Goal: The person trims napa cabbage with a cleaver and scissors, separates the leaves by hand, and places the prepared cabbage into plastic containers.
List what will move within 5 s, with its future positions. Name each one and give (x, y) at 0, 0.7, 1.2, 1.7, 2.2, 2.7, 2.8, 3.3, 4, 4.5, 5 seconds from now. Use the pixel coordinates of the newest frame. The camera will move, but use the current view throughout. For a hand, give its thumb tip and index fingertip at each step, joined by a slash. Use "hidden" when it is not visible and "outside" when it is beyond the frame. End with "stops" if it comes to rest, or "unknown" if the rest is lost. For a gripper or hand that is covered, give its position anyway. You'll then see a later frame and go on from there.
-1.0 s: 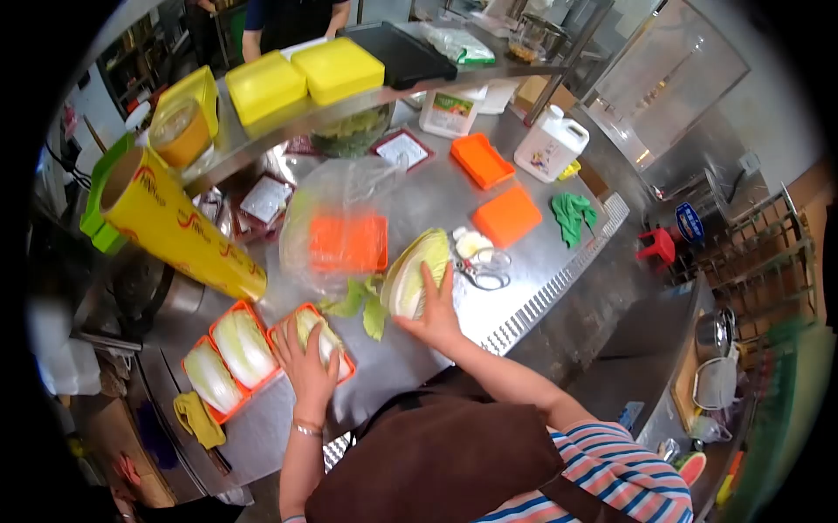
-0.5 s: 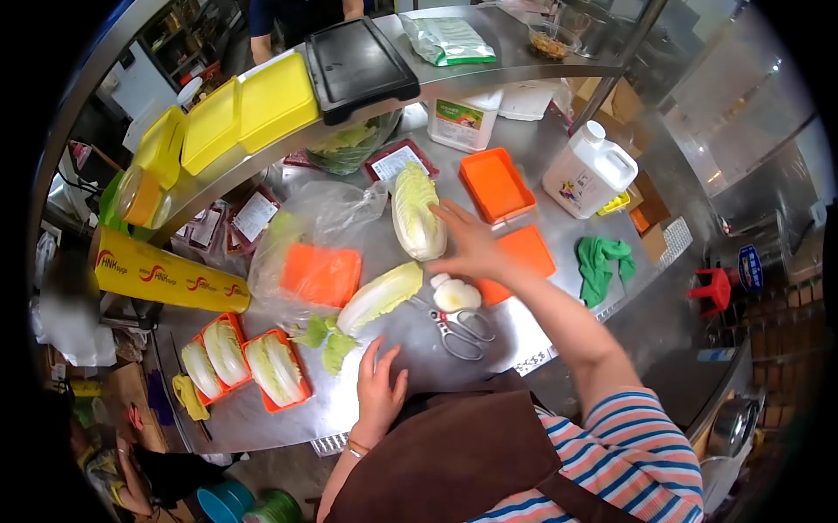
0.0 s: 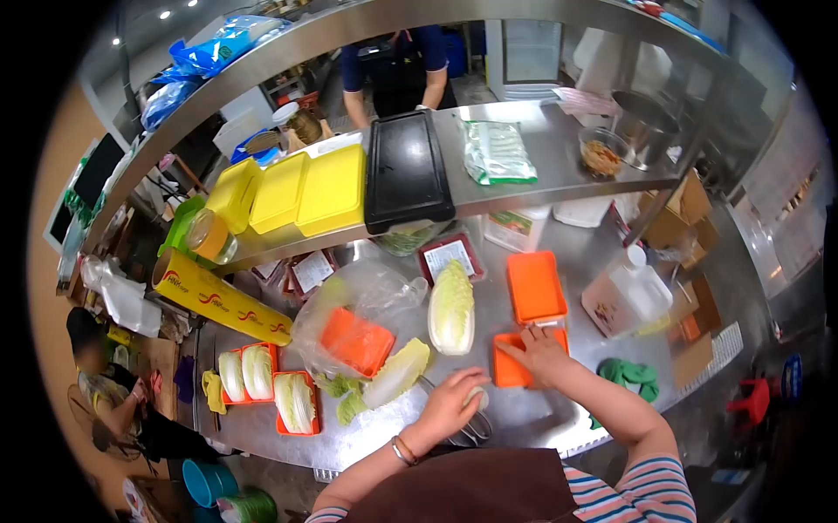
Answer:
orange plastic tray: (529, 357) (585, 215) (553, 122) (468, 137) (421, 156) (399, 170) stops
orange plastic tray: (536, 286) (536, 286) (536, 286) (536, 286) (536, 286) (532, 286) (535, 285) (523, 317) (454, 361) (457, 152) (394, 138)
left hand: (477, 394)/(483, 378) (449, 278)/(455, 239) (546, 175)/(527, 137) (482, 263)/(474, 217) (419, 378)/(412, 353) (352, 457)/(349, 444) (353, 458)/(350, 446) (377, 442)/(370, 422) (438, 410)/(443, 380) (357, 427)/(359, 411) (334, 430)/(338, 422)
right hand: (529, 389)/(499, 343) (571, 241)/(588, 151) (525, 102)/(544, 78) (416, 119)/(438, 114) (359, 151)/(412, 118) (505, 299)/(529, 273) (512, 306)/(543, 280) (545, 337)/(536, 332) (436, 445)/(465, 358) (440, 216)/(481, 133) (358, 159)/(407, 115)

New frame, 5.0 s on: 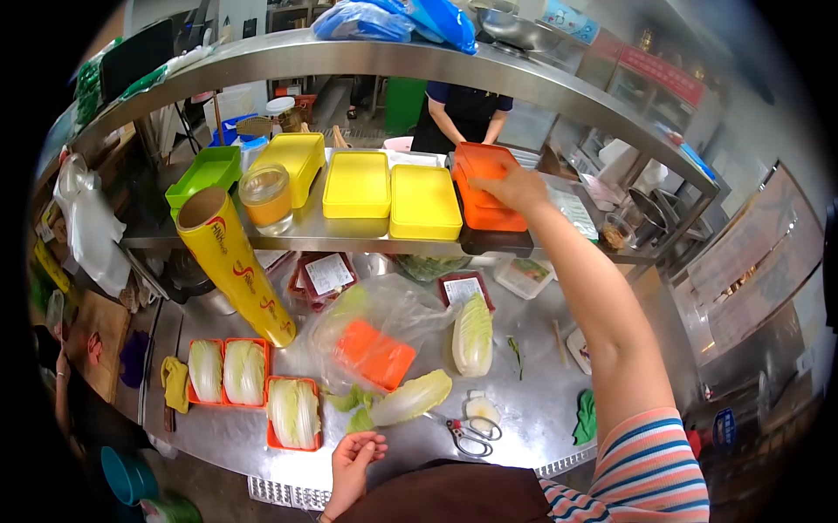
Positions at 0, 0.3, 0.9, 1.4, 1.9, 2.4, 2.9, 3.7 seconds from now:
orange plastic tray: (376, 354) (376, 354) (376, 354) (376, 354) (381, 347) (452, 398) (532, 184) (495, 171)
left hand: (372, 444)/(374, 435) (375, 442)/(378, 434) (381, 443)/(384, 434) (408, 416)/(404, 395) (382, 359)/(374, 345) (392, 380)/(415, 383) (405, 425)/(415, 418) (364, 437)/(370, 432)
right hand: (468, 185)/(500, 162) (466, 184)/(497, 166) (481, 238)/(495, 196) (487, 448)/(479, 432) (493, 434)/(491, 419) (465, 446)/(464, 381) (527, 196)/(542, 158) (472, 148)/(497, 135)

